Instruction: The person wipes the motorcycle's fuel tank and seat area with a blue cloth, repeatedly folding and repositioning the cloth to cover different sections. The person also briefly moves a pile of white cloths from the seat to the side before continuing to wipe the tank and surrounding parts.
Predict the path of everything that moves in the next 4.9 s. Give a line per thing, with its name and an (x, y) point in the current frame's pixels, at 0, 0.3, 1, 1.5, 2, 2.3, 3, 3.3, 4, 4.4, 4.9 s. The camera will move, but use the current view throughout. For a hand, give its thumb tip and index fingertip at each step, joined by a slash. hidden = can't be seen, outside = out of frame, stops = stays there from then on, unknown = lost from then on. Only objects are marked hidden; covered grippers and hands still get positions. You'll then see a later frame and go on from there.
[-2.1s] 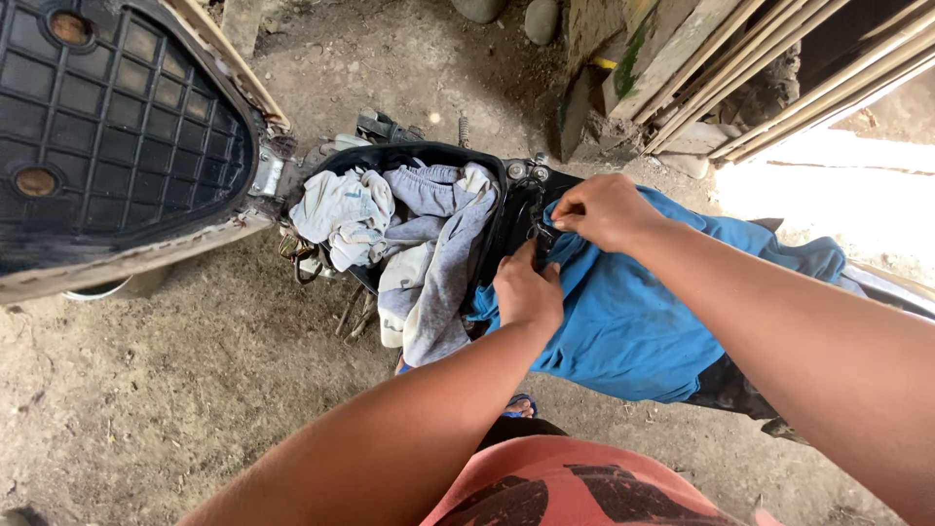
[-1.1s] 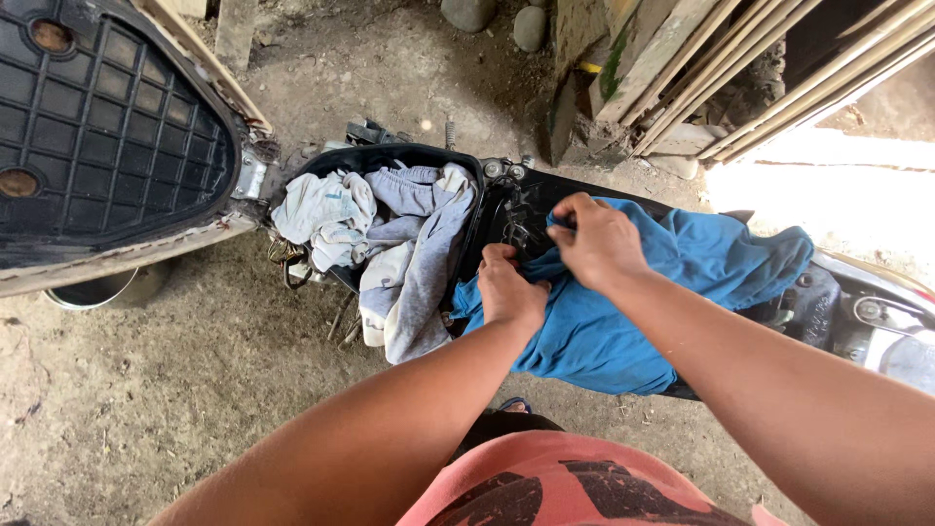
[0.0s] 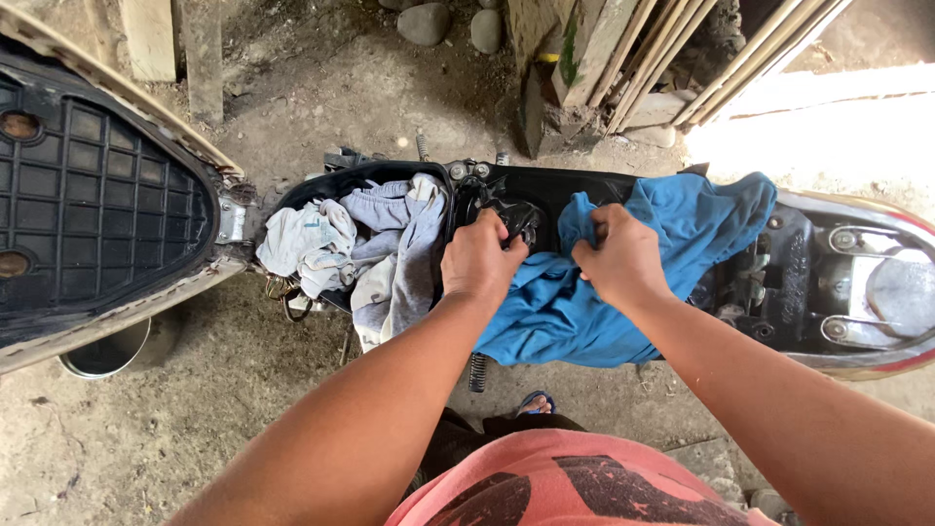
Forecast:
blue cloth: (631, 266) (623, 265) (633, 270) (640, 270) (656, 264) (649, 263) (599, 272) (561, 258) (553, 245) stops
left hand: (523, 240)/(500, 236) (522, 240)/(507, 240) (519, 239)/(509, 240) (525, 243)/(512, 245) (508, 292)/(497, 309) (525, 342)/(491, 303) (452, 216)/(433, 218) (457, 211)/(448, 202) (513, 232)/(471, 186) (521, 238)/(473, 186) (530, 238)/(471, 180)
right hand: (577, 248)/(589, 222) (546, 241)/(537, 202) (543, 288)/(542, 243) (544, 299)/(538, 255) (538, 315)/(512, 263) (531, 316)/(513, 264) (524, 279)/(526, 252) (536, 262)/(539, 198) (537, 268)/(565, 182) stops

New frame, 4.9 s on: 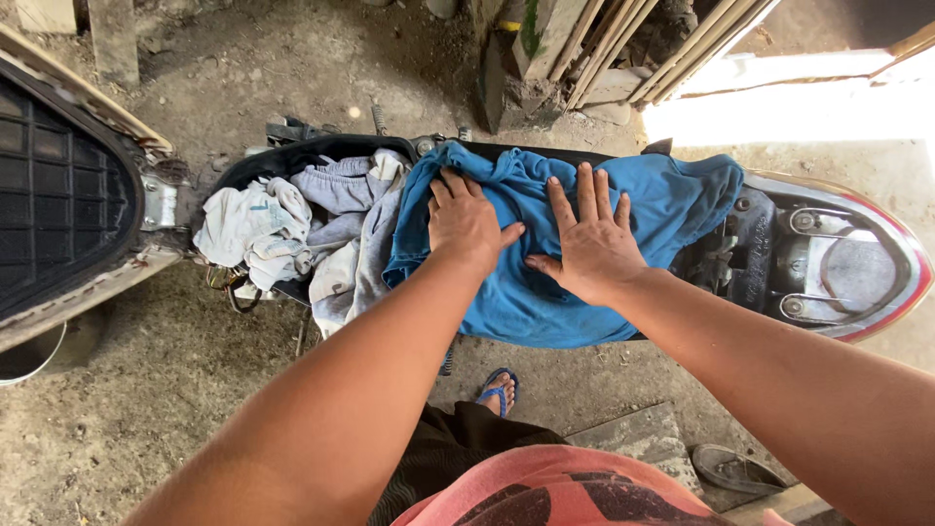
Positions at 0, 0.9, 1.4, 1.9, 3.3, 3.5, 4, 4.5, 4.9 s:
blue cloth: (548, 241) (550, 241) (554, 240) (549, 241) (543, 253) (552, 255) (563, 260) (519, 216) (500, 235)
pile of white and grey cloths: (311, 231) (311, 231) (311, 231) (311, 231) (313, 256) (318, 251) (334, 234) (353, 227) (341, 242)
left hand: (519, 232)/(457, 169) (519, 236)/(463, 172) (513, 247)/(461, 178) (506, 204)/(441, 160) (398, 239)/(385, 247) (376, 239)/(347, 232) (422, 295)/(424, 269) (440, 289)/(430, 268) (397, 294)/(409, 284)
right hand: (528, 262)/(558, 179) (530, 263)/(560, 178) (531, 261)/(560, 177) (530, 261)/(562, 177) (541, 254)/(558, 191) (553, 237)/(548, 195) (543, 278)/(541, 230) (451, 178)/(447, 153) (450, 258)/(437, 227)

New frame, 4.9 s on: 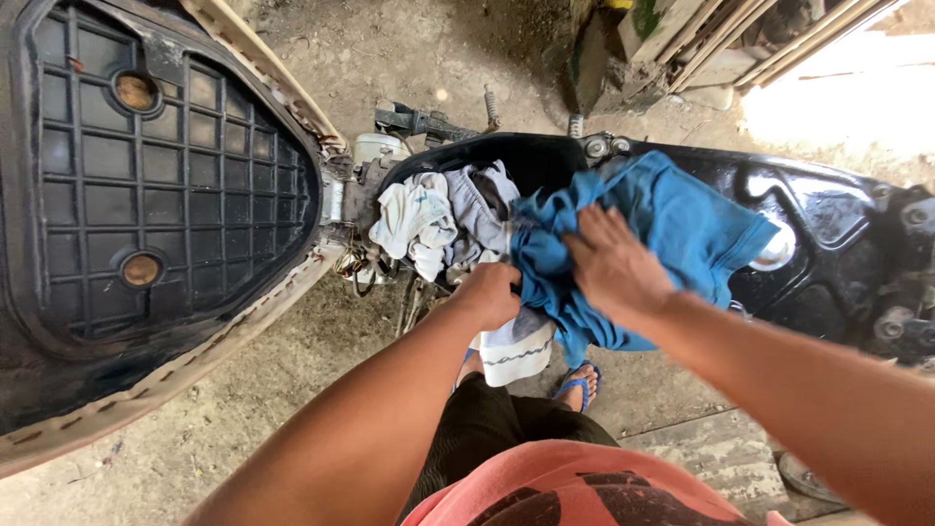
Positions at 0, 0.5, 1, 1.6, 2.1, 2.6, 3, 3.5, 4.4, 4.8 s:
blue cloth: (636, 245) (629, 257) (603, 276) (532, 316) outside outside outside outside outside outside
pile of white and grey cloths: (460, 241) (473, 255) (480, 253) (387, 407) outside outside outside outside outside hidden
left hand: (513, 297)/(520, 287) (447, 259)/(494, 200) (527, 267)/(516, 235) (511, 310)/(442, 271) outside outside outside outside outside unknown
right hand: (582, 267)/(567, 232) (603, 276)/(581, 267) (588, 231)/(585, 216) (558, 203)/(528, 209) outside outside outside outside outside unknown

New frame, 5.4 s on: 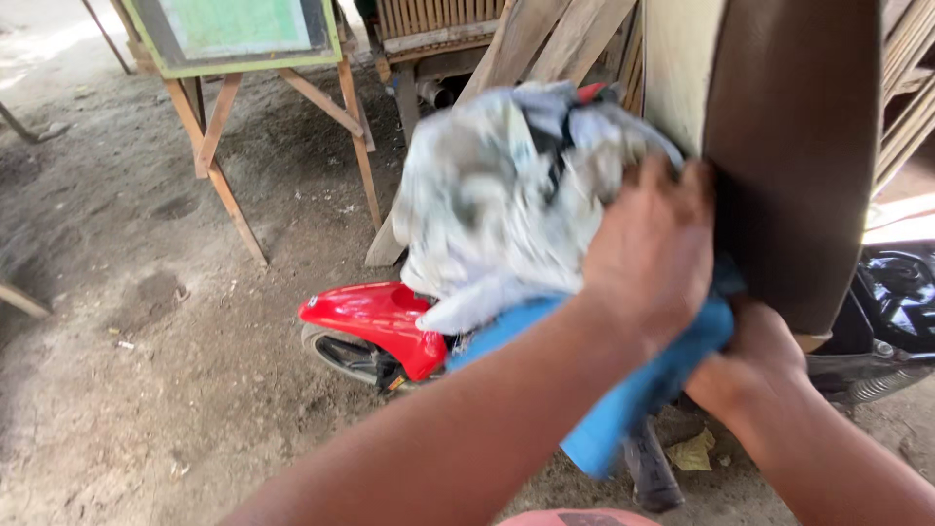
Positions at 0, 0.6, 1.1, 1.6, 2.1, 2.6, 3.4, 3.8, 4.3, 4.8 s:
blue cloth: (628, 377) (684, 432) (818, 502) outside outside (927, 465) outside (919, 286) (888, 292) (843, 296)
pile of white and grey cloths: (526, 205) (546, 224) (577, 243) (626, 246) (626, 246) (626, 246) hidden hidden hidden hidden
left hand: (682, 212)/(690, 180) (730, 328)/(732, 324) (757, 308)/(755, 304) outside outside outside/(860, 354) (898, 293)/(855, 292) (843, 271)/(817, 275) (814, 290)/(783, 294) (827, 348)/(821, 345)
right hand: (713, 278)/(683, 245) (781, 364)/(749, 337) outside/(929, 449) outside outside outside outside (934, 251)/(919, 229) (884, 241)/(882, 216) (827, 331)/(823, 324)

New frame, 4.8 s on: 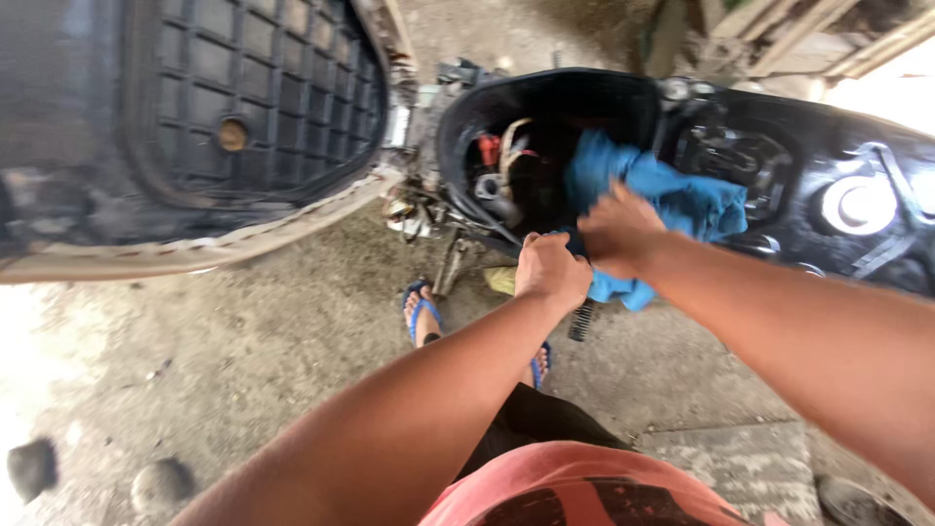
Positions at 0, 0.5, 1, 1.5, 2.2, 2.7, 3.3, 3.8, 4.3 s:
blue cloth: (643, 212) (623, 229) (518, 229) (508, 200) (511, 198) (511, 224) (490, 216) (480, 206) (463, 217)
left hand: (571, 272)/(576, 263) (542, 253)/(545, 254) (502, 227)/(489, 209) (491, 166)/(477, 148) (476, 154)/(476, 143) (456, 197)/(455, 149) (438, 159)/(430, 141) (435, 146)/(437, 177) (427, 194)/(428, 134)
right hand: (592, 250)/(602, 236) (623, 238)/(623, 243) (510, 219)/(513, 228) (491, 229)/(488, 207) (474, 228)/(476, 206) (486, 259)/(505, 236) (468, 253)/(488, 227) (451, 253)/(475, 232) (473, 136)/(456, 171)

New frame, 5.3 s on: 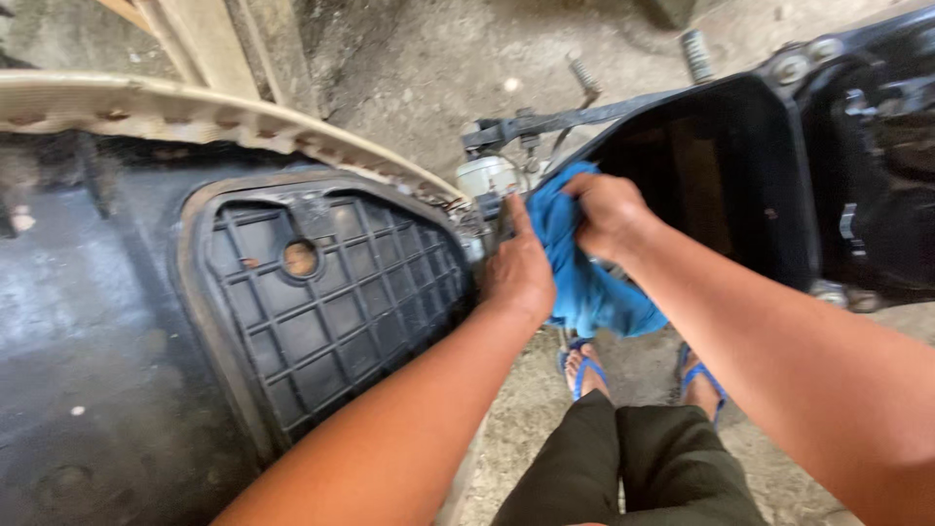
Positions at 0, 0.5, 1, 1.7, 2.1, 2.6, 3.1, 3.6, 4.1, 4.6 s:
blue cloth: (581, 260) (564, 240) (572, 246) (606, 213) (620, 221) (666, 200) (648, 243) (634, 204) (640, 232) (591, 201)
left hand: (530, 266)/(502, 191) (515, 257)/(491, 185) (531, 248)/(508, 189) (535, 243)/(537, 223) (578, 251)/(569, 247) (605, 208)/(612, 221) (658, 224)/(665, 234) (680, 148)/(652, 142) (706, 189)/(687, 188) (657, 136)/(639, 129)
right hand: (561, 185)/(555, 187) (555, 174)/(547, 174) (560, 179)/(551, 182) (670, 114)/(661, 109) (663, 105)/(653, 99) (766, 155)/(740, 122) (732, 205)/(715, 217) (847, 128)/(840, 73) (760, 174)/(702, 149) (724, 138)/(665, 127)

